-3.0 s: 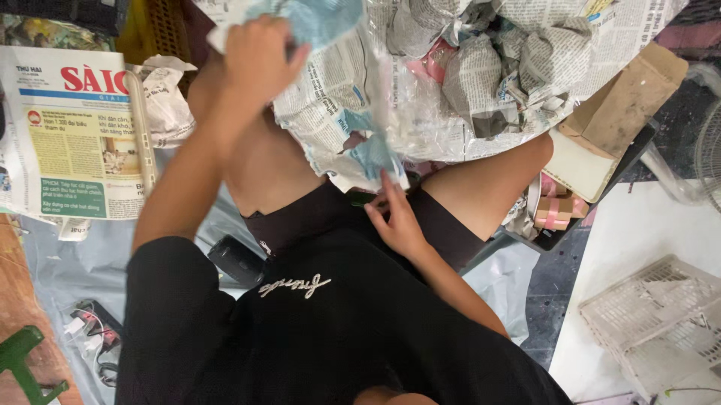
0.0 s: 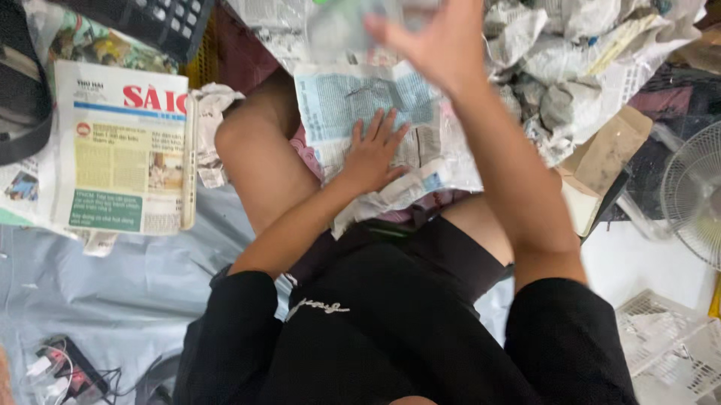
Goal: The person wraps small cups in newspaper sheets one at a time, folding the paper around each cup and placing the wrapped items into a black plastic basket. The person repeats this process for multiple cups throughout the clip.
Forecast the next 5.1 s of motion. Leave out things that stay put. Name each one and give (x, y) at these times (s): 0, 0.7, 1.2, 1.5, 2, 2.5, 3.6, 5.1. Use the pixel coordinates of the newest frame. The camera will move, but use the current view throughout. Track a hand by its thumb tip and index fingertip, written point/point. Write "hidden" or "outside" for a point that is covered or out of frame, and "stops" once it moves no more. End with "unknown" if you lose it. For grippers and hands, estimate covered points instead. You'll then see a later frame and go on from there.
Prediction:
newspaper sheet with blue panel: (377, 135) (366, 164) (360, 162) (360, 162) (364, 144) (357, 140) (351, 146) (369, 137)
clear glass cup: (351, 28) (375, 104) (377, 94) (378, 97) (385, 91) (366, 87) (358, 93) hidden
left hand: (405, 172)/(405, 125) (380, 147)/(377, 135) (364, 107)/(355, 69) (360, 120)/(356, 78) (358, 109)/(361, 66) (356, 109)/(360, 66) (338, 102)/(355, 64) (356, 129)/(356, 108)
right hand: (370, 32)/outside (397, 112)/(418, 84) (392, 107)/(413, 80) (392, 107)/(413, 85) (396, 115)/(418, 89) (377, 103)/(383, 57) (373, 114)/(354, 90) (393, 130)/(386, 104)

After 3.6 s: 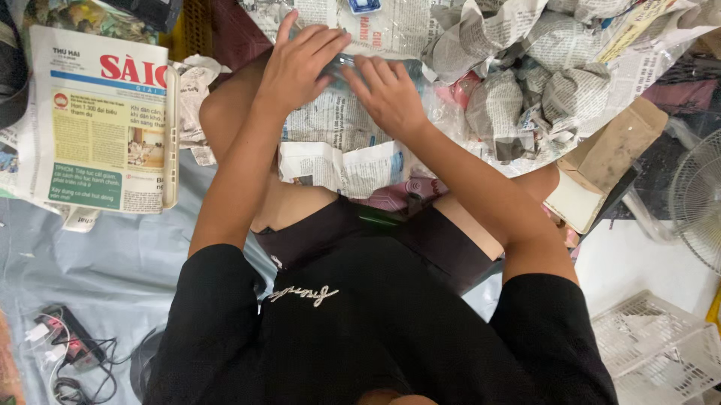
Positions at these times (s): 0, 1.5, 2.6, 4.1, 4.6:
newspaper sheet with blue panel: (344, 126) (362, 117) (363, 92) (371, 89) (367, 99)
left hand: (331, 77)/(348, 35) (348, 107)/(348, 84) (346, 91)/(359, 45) (348, 89)/(357, 41) (340, 98)/(354, 52)
right hand: (367, 92)/(347, 65) (388, 110)/(380, 81) (380, 104)/(387, 56) (381, 147)/(378, 136) (403, 154)/(389, 129)

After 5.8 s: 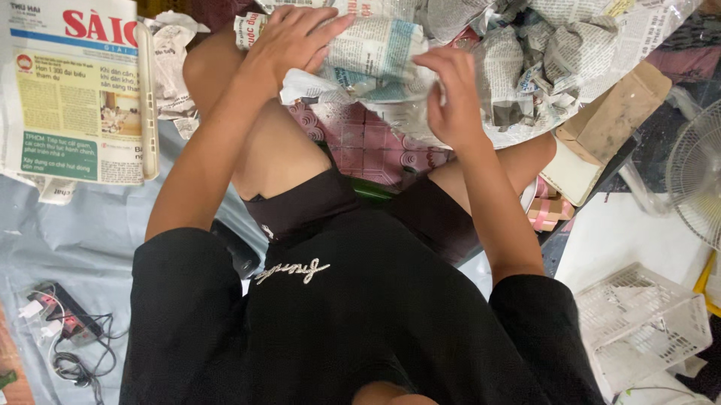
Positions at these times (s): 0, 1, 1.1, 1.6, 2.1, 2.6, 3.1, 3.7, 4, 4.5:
newspaper sheet with blue panel: (366, 58) (348, 44) (350, 43) (346, 66) (344, 53) (348, 42) (355, 55) (407, 186) (415, 208) (425, 204)
left hand: (327, 55)/(350, 15) (329, 54)/(332, 7) (329, 61)/(331, 14) (323, 76)/(338, 33) (317, 68)/(334, 12) (319, 59)/(332, 14) (315, 69)/(327, 18) (361, 191)/(357, 134) (363, 207)/(364, 151) (379, 212)/(383, 157)
right hand: (435, 88)/(416, 60) (370, 63)/(375, 25) (370, 65)/(376, 21) (359, 95)/(367, 35) (358, 84)/(371, 26) (363, 84)/(367, 40) (383, 83)/(408, 48) (418, 184)/(427, 159) (422, 194)/(426, 187) (465, 234)/(474, 177)

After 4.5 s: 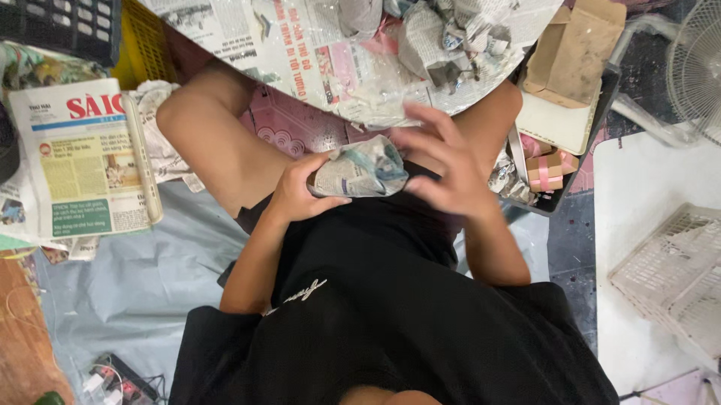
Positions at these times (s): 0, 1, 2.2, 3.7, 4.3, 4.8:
newspaper sheet with blue panel: (358, 171) (371, 134) (385, 45) (370, 11) stops
left hand: (346, 202)/(336, 152) (350, 141)/(329, 106) (357, 48)/(395, 36) (148, 86)/(158, 51) outside unknown
right hand: (398, 187)/(390, 135) (415, 138)/(412, 113) (414, 123)/(388, 123) (254, 172)/(232, 130) (208, 177)/(189, 141) (214, 168)/(196, 135)

